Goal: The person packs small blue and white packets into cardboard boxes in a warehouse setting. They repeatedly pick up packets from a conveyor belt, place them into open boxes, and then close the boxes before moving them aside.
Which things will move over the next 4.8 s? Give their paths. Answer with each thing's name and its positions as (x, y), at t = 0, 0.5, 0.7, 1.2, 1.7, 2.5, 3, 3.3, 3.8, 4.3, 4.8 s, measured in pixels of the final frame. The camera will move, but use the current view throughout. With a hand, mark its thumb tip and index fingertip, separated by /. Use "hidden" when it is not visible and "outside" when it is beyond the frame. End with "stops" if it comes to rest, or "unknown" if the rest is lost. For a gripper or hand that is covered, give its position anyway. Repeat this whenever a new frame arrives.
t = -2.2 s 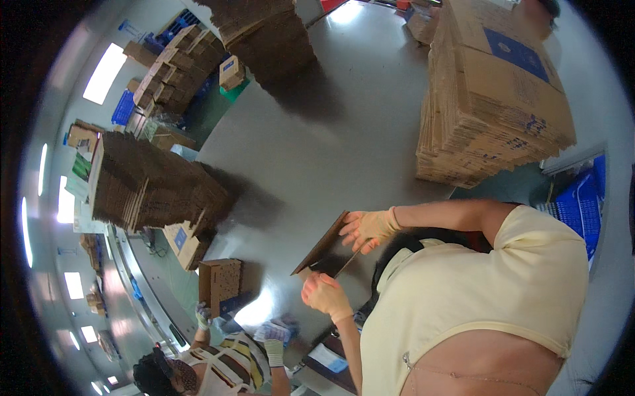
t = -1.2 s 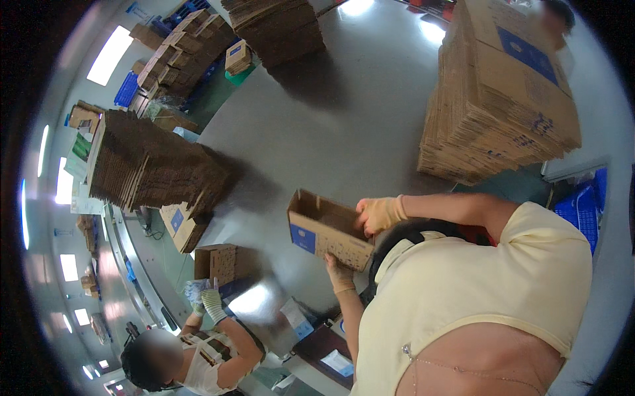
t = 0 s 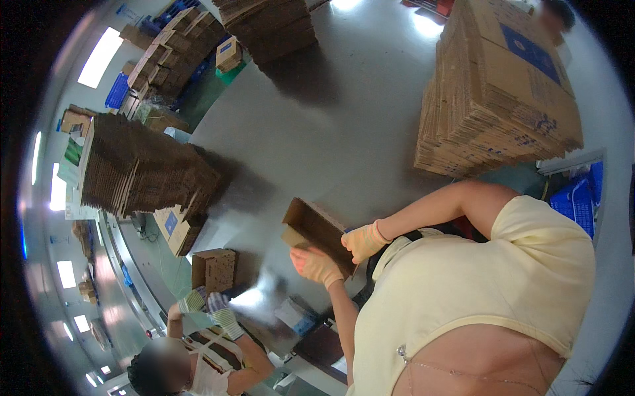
left hand: (311, 247)/(293, 248) (320, 251)/(303, 248) (333, 281)/(324, 278) (359, 309)/(343, 306) stops

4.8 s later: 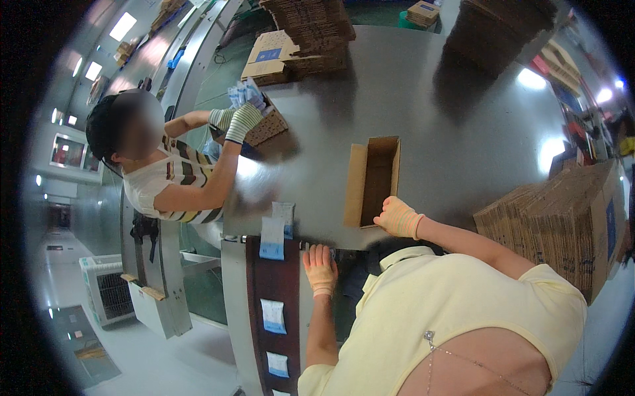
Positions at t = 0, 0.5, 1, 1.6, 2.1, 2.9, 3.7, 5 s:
brown cardboard box with blue label: (374, 182) (370, 181) (370, 182) (367, 182) (360, 179) (365, 171) (358, 171) (369, 179)
bunch of blue and white packets: hidden (281, 215) (281, 215) (279, 213) (309, 202) (371, 180) (363, 206) (372, 207)
left hand: (333, 262)/(326, 247) (335, 263)/(326, 249) (278, 342)/(263, 336) (277, 216)/(273, 215) (329, 195)/(329, 192) (369, 191)/(362, 175) (375, 187)/(370, 187) (273, 217)/(267, 216)
right hand: (387, 224)/(385, 223) (386, 225)/(386, 220) (384, 226)/(386, 223) (380, 227)/(380, 225) (379, 226)/(377, 223) (368, 221)/(367, 219) (369, 224)/(369, 221) (385, 224)/(383, 223)

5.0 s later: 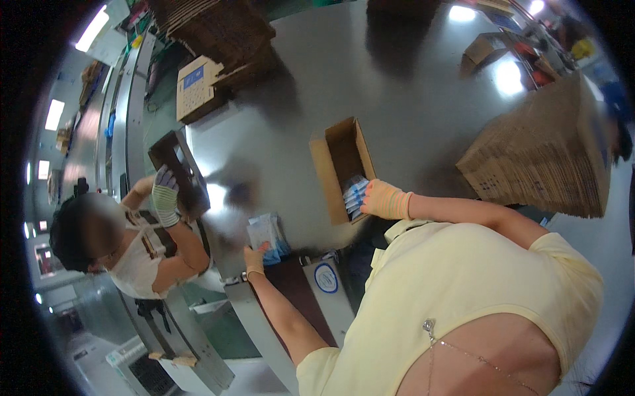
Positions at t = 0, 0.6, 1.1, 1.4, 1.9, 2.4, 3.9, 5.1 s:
brown cardboard box with blue label: (342, 170) (348, 167) (341, 160) (341, 164) (345, 161) (352, 166) (346, 169) (433, 90)
bunch of blue and white packets: (355, 197) (361, 192) (359, 192) (357, 195) (364, 186) (362, 196) (359, 191) (428, 101)
bunch of blue and white packets: (268, 236) (309, 178) (355, 162) (363, 167) (359, 168) (358, 170) (360, 169) (441, 93)
bunch of blue and white packets: hidden hidden (273, 238) (273, 238) (273, 238) (273, 238) (346, 135) (450, 84)
left hand: (264, 241)/(257, 242) (308, 191)/(296, 180) (344, 181)/(334, 152) (359, 151)/(351, 134) (355, 187)/(350, 175) (305, 347)/(292, 345) (349, 146)/(337, 130) (305, 190)/(297, 182)
right hand: (374, 208)/(372, 208) (370, 210)/(370, 210) (364, 211)/(363, 210) (363, 212)/(362, 211) (371, 204)/(368, 204) (377, 202)/(376, 201) (364, 209)/(361, 209) (420, 119)/(424, 119)

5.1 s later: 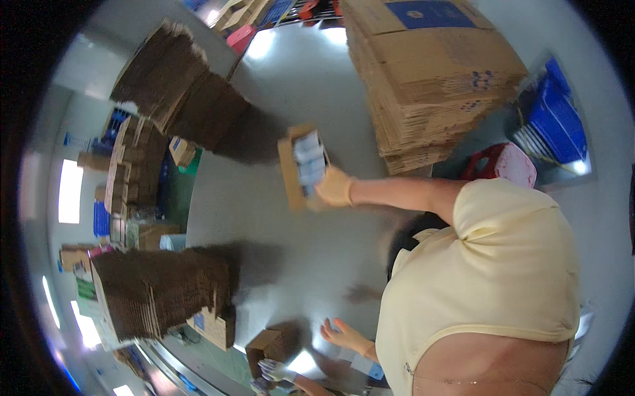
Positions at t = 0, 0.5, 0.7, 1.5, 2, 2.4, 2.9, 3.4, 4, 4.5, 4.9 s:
brown cardboard box with blue label: (432, 25) (432, 25) (432, 23) (258, 234) (341, 283) (324, 285) (339, 276) (337, 288) (331, 281) (336, 280) (339, 275)
left hand: (333, 320)/(325, 320) (307, 148)/(295, 132) (353, 57)/(341, 42) (278, 281)/(280, 259) (339, 304)/(342, 306) (339, 286)/(332, 289) (341, 290)/(343, 290) (331, 301)/(332, 299) (345, 287)/(324, 286) (360, 313)/(351, 315) (405, 319)/(389, 324)
right hand: (327, 195)/(328, 190) (439, 89)/(455, 64) (471, 37)/(496, 37) (309, 272)/(304, 245) (361, 268)/(353, 270) (350, 260)/(330, 257) (386, 270)/(382, 269) (382, 281)/(379, 278) (379, 279)/(377, 278) (385, 271)/(382, 270) (384, 270)/(382, 269)

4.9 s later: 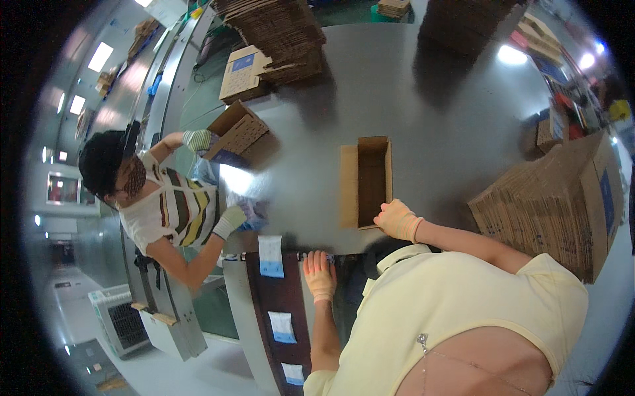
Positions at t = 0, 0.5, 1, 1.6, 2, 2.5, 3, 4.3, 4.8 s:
left hand: (332, 267)/(324, 253) (333, 265)/(325, 253) (332, 265)/(325, 253) (332, 265)/(325, 253) (332, 265)/(325, 253) (333, 265)/(325, 253) (332, 265)/(324, 254) (334, 261)/(326, 252) (287, 346)/(276, 341)
right hand: (387, 226)/(386, 224) (386, 226)/(388, 223) (387, 229)/(388, 222) (388, 226)/(386, 221) (387, 224)/(386, 221) (380, 227)/(379, 220) (372, 229)/(373, 223) (380, 225)/(379, 221) (379, 226)/(379, 221)

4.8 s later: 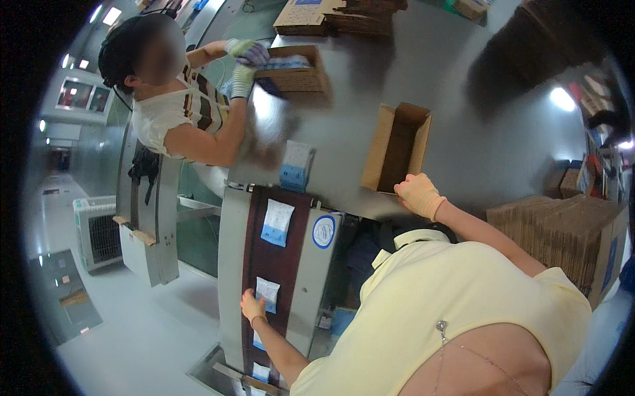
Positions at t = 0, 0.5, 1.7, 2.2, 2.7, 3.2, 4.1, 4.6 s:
brown cardboard box with blue label: (398, 148) (394, 150) (389, 144) (387, 137) (386, 137) (391, 148) (385, 142) (388, 140)
bunch of blue and white packets: (296, 165) (282, 169) (365, 118) (396, 154) (392, 173) (397, 175) (393, 170) (393, 169)
bunch of blue and white packets: hidden hidden hidden hidden (298, 166) (298, 166) (311, 166) hidden
left hand: (265, 296)/(254, 287) (267, 181)/(265, 184) (364, 138)/(353, 113) (389, 172)/(388, 143) (396, 148)/(392, 147) (331, 187)/(330, 175) (319, 165)/(314, 150) (353, 164)/(353, 148)
right hand: (402, 199)/(404, 194) (399, 199)/(399, 196) (399, 196)/(394, 191) (385, 187)/(386, 186) (387, 191)/(388, 191) (401, 198)/(400, 198) (392, 188)/(393, 189) (385, 186)/(386, 185)

